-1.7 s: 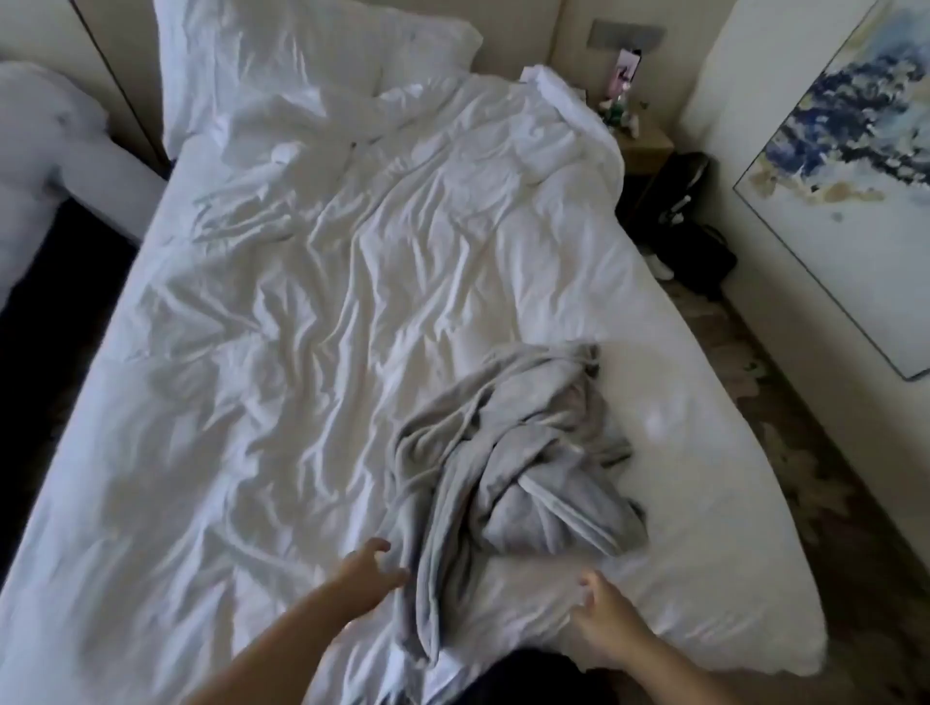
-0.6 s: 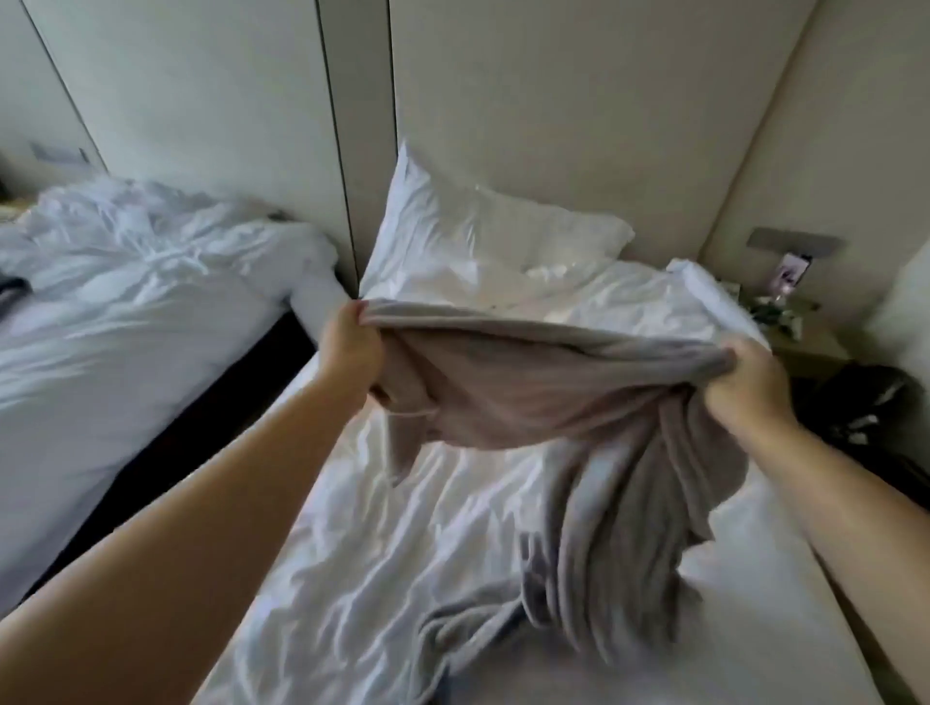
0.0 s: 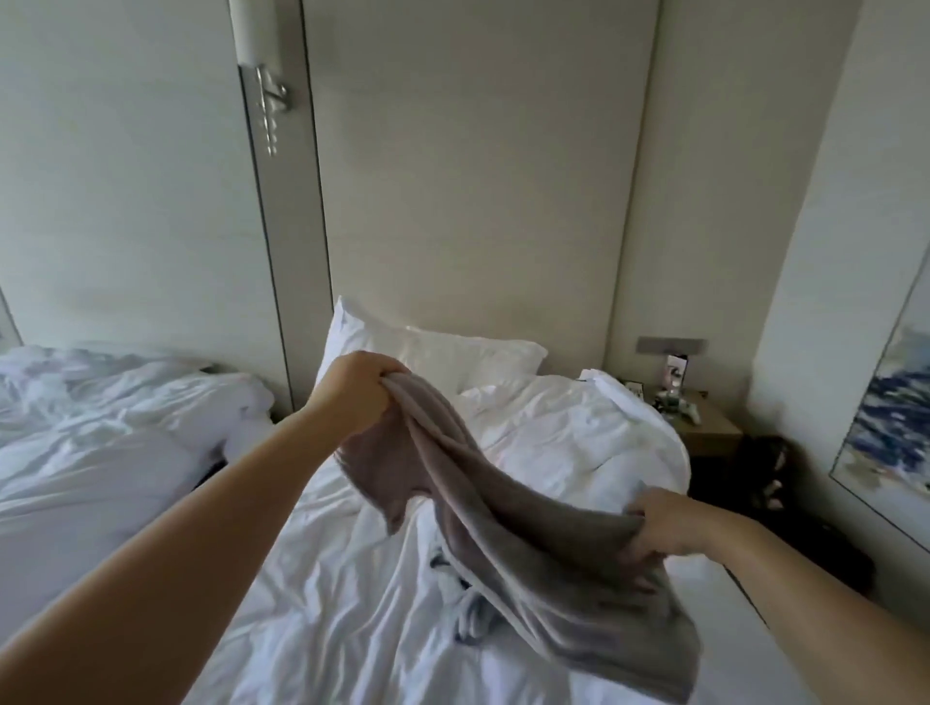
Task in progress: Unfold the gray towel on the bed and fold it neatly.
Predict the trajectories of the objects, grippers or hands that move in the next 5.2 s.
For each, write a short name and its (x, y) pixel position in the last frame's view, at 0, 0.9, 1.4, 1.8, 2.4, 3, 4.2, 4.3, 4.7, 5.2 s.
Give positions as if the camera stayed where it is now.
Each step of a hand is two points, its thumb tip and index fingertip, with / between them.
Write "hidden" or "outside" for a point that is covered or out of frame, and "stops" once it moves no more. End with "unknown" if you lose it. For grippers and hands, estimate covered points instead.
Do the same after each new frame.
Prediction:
gray towel: (530, 552) (476, 566) (504, 567) (495, 568) (529, 583) (494, 551) outside outside outside outside
left hand: (381, 394)/(411, 386) (436, 378)/(457, 344) (511, 439)/(489, 376) (515, 376)/(516, 394) (530, 463)/(504, 410) (386, 402)/(405, 393) outside/(443, 687) outside/(445, 690) outside outside
right hand: (624, 564)/(627, 547) (474, 504)/(484, 499) (555, 389)/(545, 393) (495, 503)/(510, 481) (562, 455)/(547, 460) (680, 567)/(671, 582) outside/(514, 679) outside/(513, 692) outside outside

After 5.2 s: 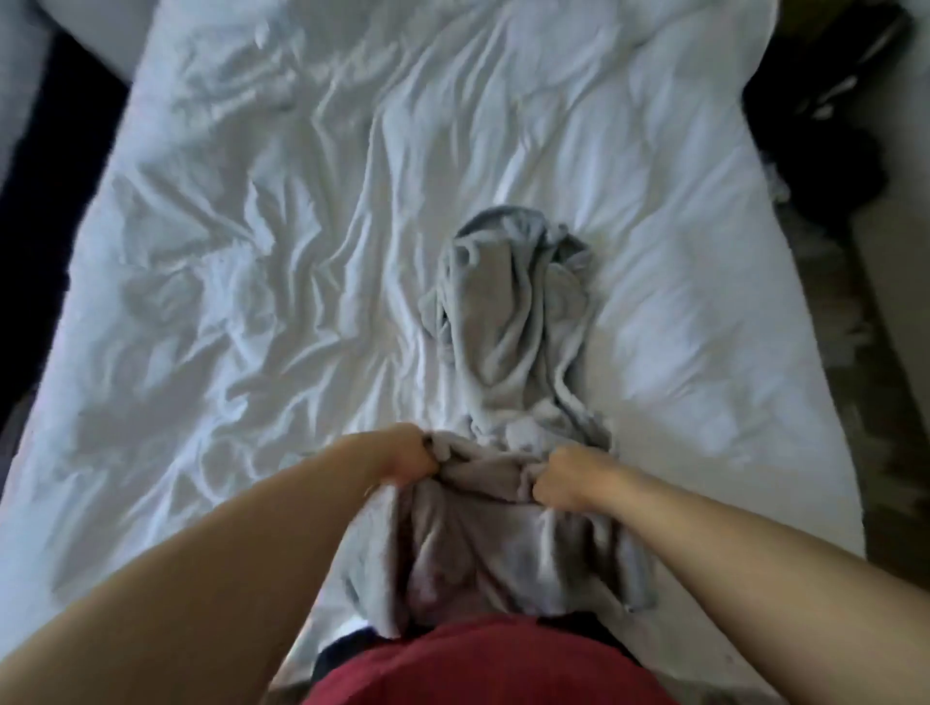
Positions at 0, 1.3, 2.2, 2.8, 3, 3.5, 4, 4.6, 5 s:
gray towel: (506, 436) (651, 109) (576, 271) (626, 224) (658, 201) (638, 244) (813, 200) (889, 233) outside
left hand: (437, 462)/(429, 461) outside (465, 473)/(441, 500) (446, 362)/(456, 304) (477, 334)/(469, 284) (534, 380)/(550, 365) (744, 245)/(725, 198) (809, 207)/(815, 194) (786, 255)/(905, 239)
right hand: (545, 483)/(549, 486) outside (664, 530)/(658, 540) (785, 370)/(785, 343) (767, 324)/(775, 295) (746, 349)/(730, 352) (843, 233)/(828, 248) outside (819, 254)/(881, 163)

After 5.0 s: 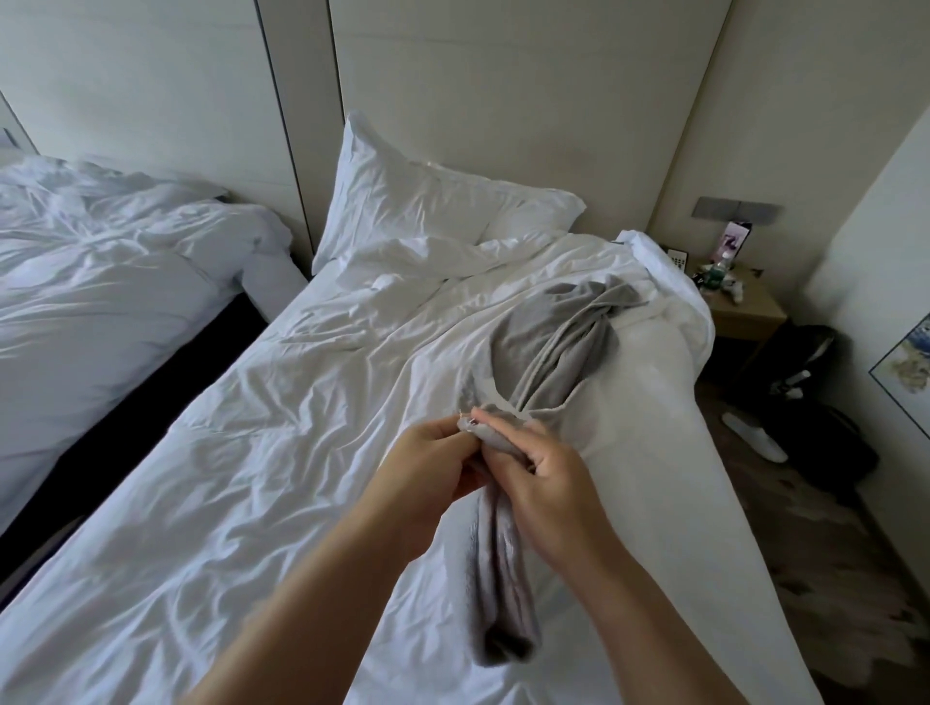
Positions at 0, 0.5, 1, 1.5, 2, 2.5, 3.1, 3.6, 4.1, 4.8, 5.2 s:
gray towel: (523, 400) (515, 408) (505, 428) (466, 452) (610, 115) (480, 515) (536, 347) (475, 610) outside (462, 413) (399, 646)
left hand: (486, 441)/(517, 437) (481, 443)/(512, 446) (472, 443)/(481, 448) (272, 534)/(250, 523) (294, 158)/(304, 178) (289, 586)/(279, 612) (317, 357)/(315, 350) outside outside (243, 315)/(258, 274) (157, 660)/(192, 621)
right hand: (476, 437)/(464, 403) (498, 431)/(495, 419) (463, 488)/(471, 468) (662, 569)/(660, 571) (924, 134)/(925, 90) (645, 669)/(650, 681) (815, 365)/(809, 327) unknown

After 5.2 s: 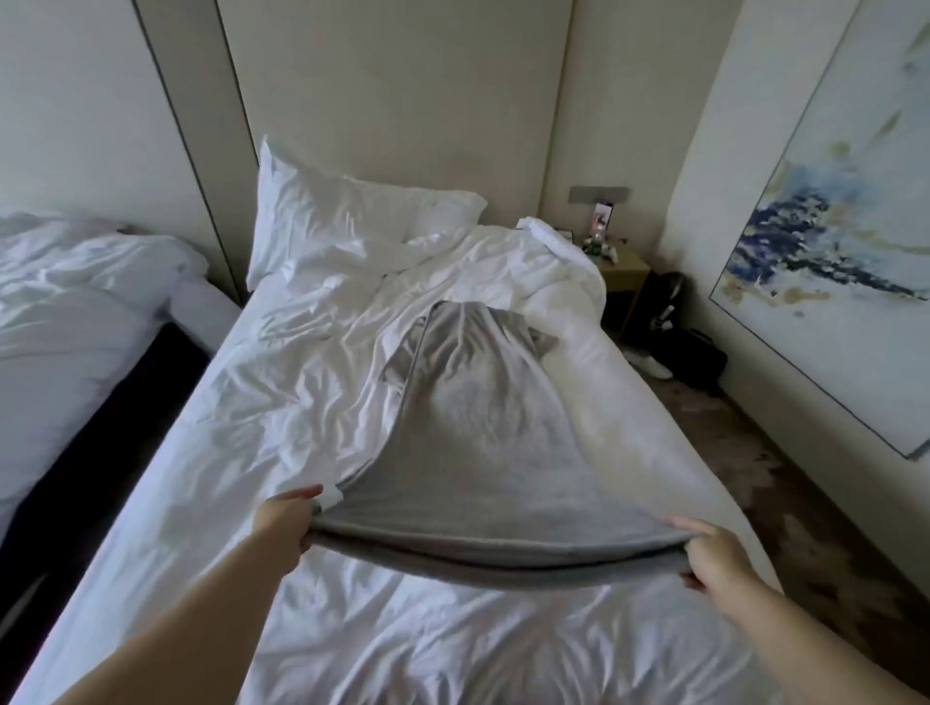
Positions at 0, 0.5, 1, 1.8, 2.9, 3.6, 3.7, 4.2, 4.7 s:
gray towel: (480, 451) (442, 664) (458, 510) (457, 461) (467, 404) (475, 365) (473, 378) (464, 390) (470, 399)
left hand: (311, 511)/(322, 489) outside (338, 636)/(340, 643) (396, 485)/(395, 489) (379, 323)/(390, 333) (396, 269)/(406, 294) (398, 286)/(401, 308) (368, 283)/(362, 292) (357, 349)/(361, 352)
right hand: (704, 543)/(664, 517) outside (597, 653)/(595, 666) (539, 504)/(549, 518) (559, 339)/(545, 351) (561, 293)/(559, 315) (565, 328)/(567, 342) (584, 337)/(591, 345) (575, 363)/(575, 380)

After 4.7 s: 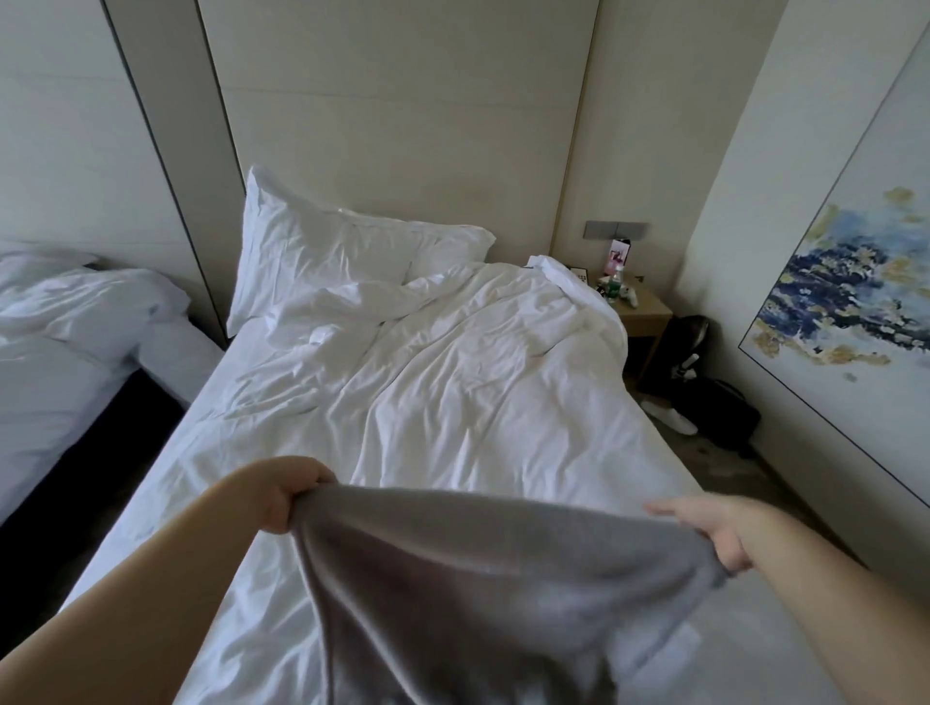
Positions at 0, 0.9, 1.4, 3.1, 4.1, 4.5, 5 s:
gray towel: (494, 589) (485, 618) (483, 541) (471, 508) (463, 658) (467, 633) (467, 607)
left hand: (332, 503)/(338, 510) (366, 597)/(360, 611) (380, 440)/(387, 447) (322, 448)/(316, 460) (343, 688)/outside (368, 583)/(370, 598) (413, 573)/(402, 592)
right hand: (640, 520)/(645, 553) (615, 663)/(607, 686) (614, 463)/(598, 473) (631, 390)/(627, 399) (587, 702)/outside (560, 590)/(558, 599) (551, 543)/(550, 545)

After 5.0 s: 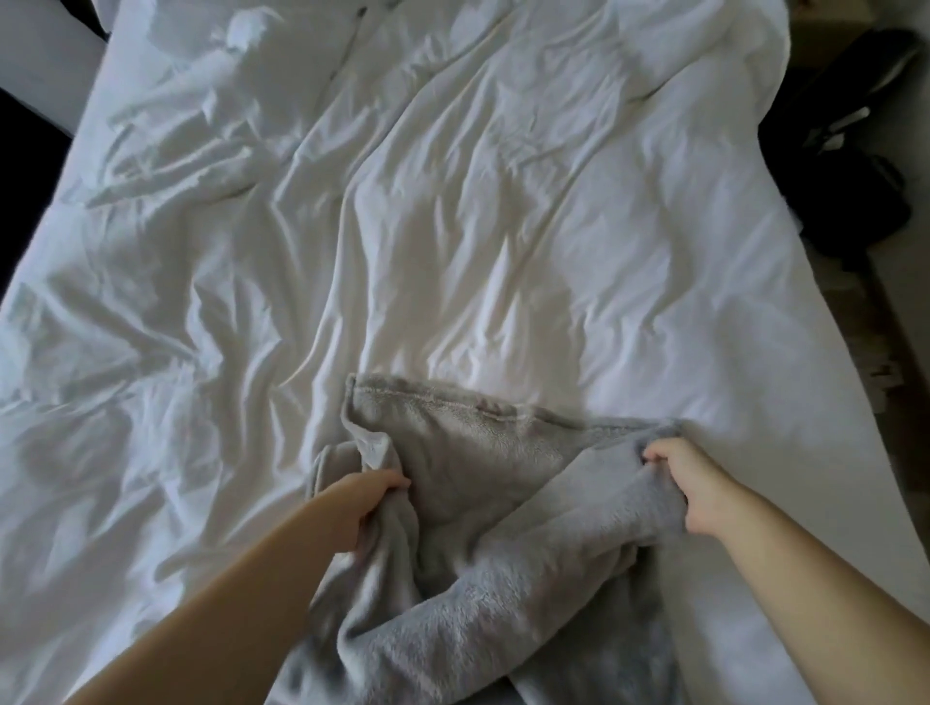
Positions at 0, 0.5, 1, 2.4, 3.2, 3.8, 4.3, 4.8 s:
gray towel: (494, 552) (505, 556) (510, 593) outside outside outside outside hidden
left hand: (415, 488)/(401, 500) (401, 499)/(399, 464) (503, 624)/(517, 574) outside (419, 656)/(437, 686) (492, 591)/(493, 596) (438, 669)/(464, 684) unknown
right hand: (635, 473)/(636, 483) (664, 551)/(677, 574) (477, 545)/(492, 489) outside (590, 674)/(584, 680) (567, 635)/(565, 626) outside unknown

